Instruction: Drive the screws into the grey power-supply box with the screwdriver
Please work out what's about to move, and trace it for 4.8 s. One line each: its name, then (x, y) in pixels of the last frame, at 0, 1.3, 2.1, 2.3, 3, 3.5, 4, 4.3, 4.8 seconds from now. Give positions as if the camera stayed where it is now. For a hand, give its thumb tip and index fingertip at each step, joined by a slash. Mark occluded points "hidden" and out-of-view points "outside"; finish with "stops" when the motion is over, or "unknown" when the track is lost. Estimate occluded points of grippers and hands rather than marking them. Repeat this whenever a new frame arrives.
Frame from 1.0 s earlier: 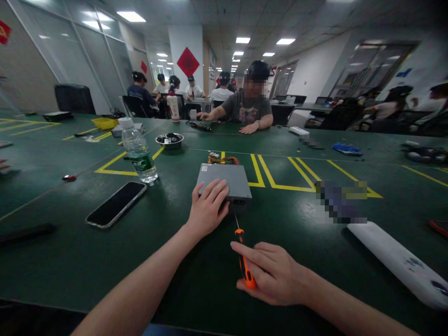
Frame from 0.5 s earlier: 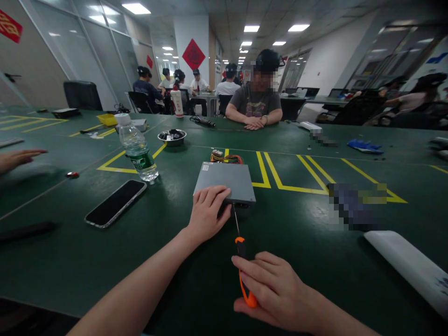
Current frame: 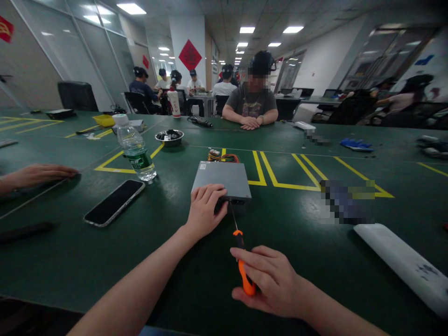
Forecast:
orange and black screwdriver: (240, 248) (234, 248) (230, 248) (232, 249) (236, 249) (246, 252) (266, 251) (263, 252) (261, 250)
right hand: (240, 294)/(241, 274) (235, 295)/(234, 276) (231, 297)/(221, 273) (231, 295)/(231, 283) (236, 289)/(238, 284) (248, 292)/(240, 272) (272, 283)/(258, 269) (266, 285)/(255, 272) (265, 295)/(254, 268)

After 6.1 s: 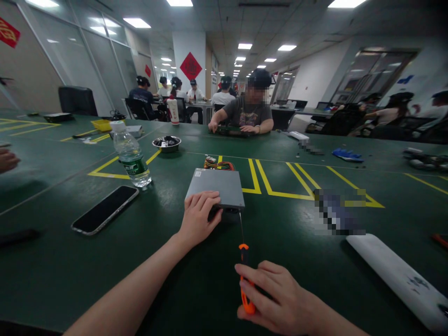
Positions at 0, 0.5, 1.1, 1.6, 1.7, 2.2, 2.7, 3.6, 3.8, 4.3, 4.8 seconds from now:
right hand: (245, 313)/(241, 289) (247, 310)/(242, 288) (249, 312)/(248, 288) (252, 318)/(250, 287) (254, 319)/(245, 286) (253, 320)/(244, 286) (253, 317)/(244, 284) (246, 318)/(243, 281) (246, 316)/(236, 282) (243, 315)/(236, 283) (246, 310)/(236, 284)

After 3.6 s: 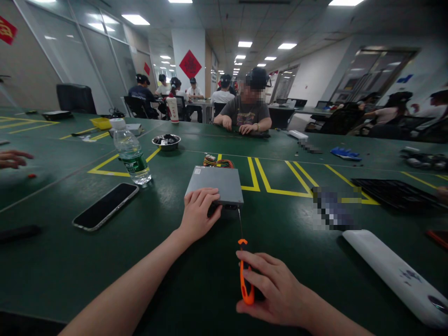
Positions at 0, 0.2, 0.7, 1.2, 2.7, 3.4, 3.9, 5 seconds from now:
orange and black screwdriver: (244, 256) (242, 256) (241, 256) (242, 256) (231, 253) stops
right hand: (243, 308)/(241, 273) (244, 306)/(234, 274) (241, 306)/(234, 276) (244, 300)/(234, 277) (235, 303)/(229, 275) (229, 304)/(224, 277) (230, 293)/(221, 279) (228, 298)/(226, 282)

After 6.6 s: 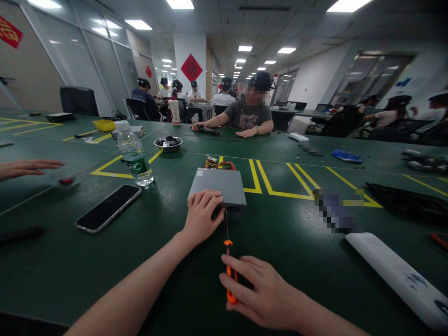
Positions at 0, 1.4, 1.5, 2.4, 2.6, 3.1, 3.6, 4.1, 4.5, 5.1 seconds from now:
right hand: (233, 304)/(224, 280) (225, 320)/(224, 279) (225, 315)/(218, 279) (226, 311)/(219, 279) (226, 316)/(227, 279) (229, 313)/(227, 277) (226, 322)/(224, 275) (228, 318)/(220, 277) (226, 315)/(218, 280) (223, 318)/(225, 286)

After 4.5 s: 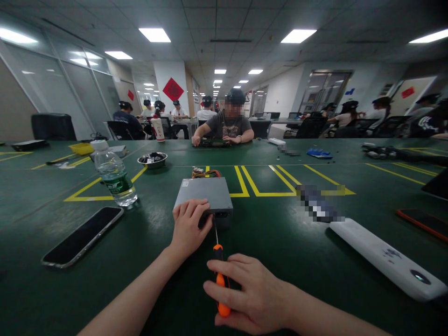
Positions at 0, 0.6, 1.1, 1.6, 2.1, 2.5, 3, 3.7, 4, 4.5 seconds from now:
orange and black screwdriver: (219, 263) (219, 264) (222, 263) (220, 264) (223, 262) (221, 261) (222, 261) (222, 263) (230, 265) (246, 259)
right hand: (219, 328)/(208, 290) (216, 333)/(217, 296) (216, 328)/(218, 288) (217, 325)/(213, 293) (221, 326)/(216, 285) (225, 321)/(211, 286) (225, 324)/(215, 284) (225, 322)/(221, 291) (235, 325)/(227, 296) (252, 312)/(243, 285)

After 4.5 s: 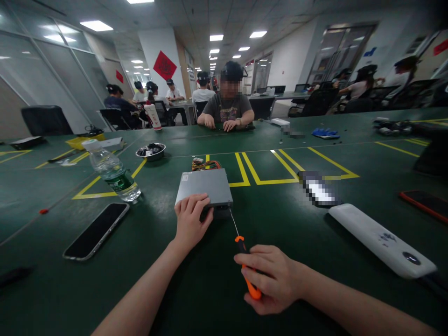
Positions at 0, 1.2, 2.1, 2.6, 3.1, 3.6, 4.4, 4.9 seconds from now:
orange and black screwdriver: (244, 253) (239, 254) (235, 252) (238, 253) (236, 255) (237, 253) (232, 254) (230, 254)
right hand: (250, 299)/(241, 278) (245, 307)/(239, 275) (240, 309)/(234, 277) (239, 301)/(240, 279) (242, 300)/(237, 276) (243, 303)/(237, 276) (235, 302)/(225, 276) (235, 298)/(222, 277)

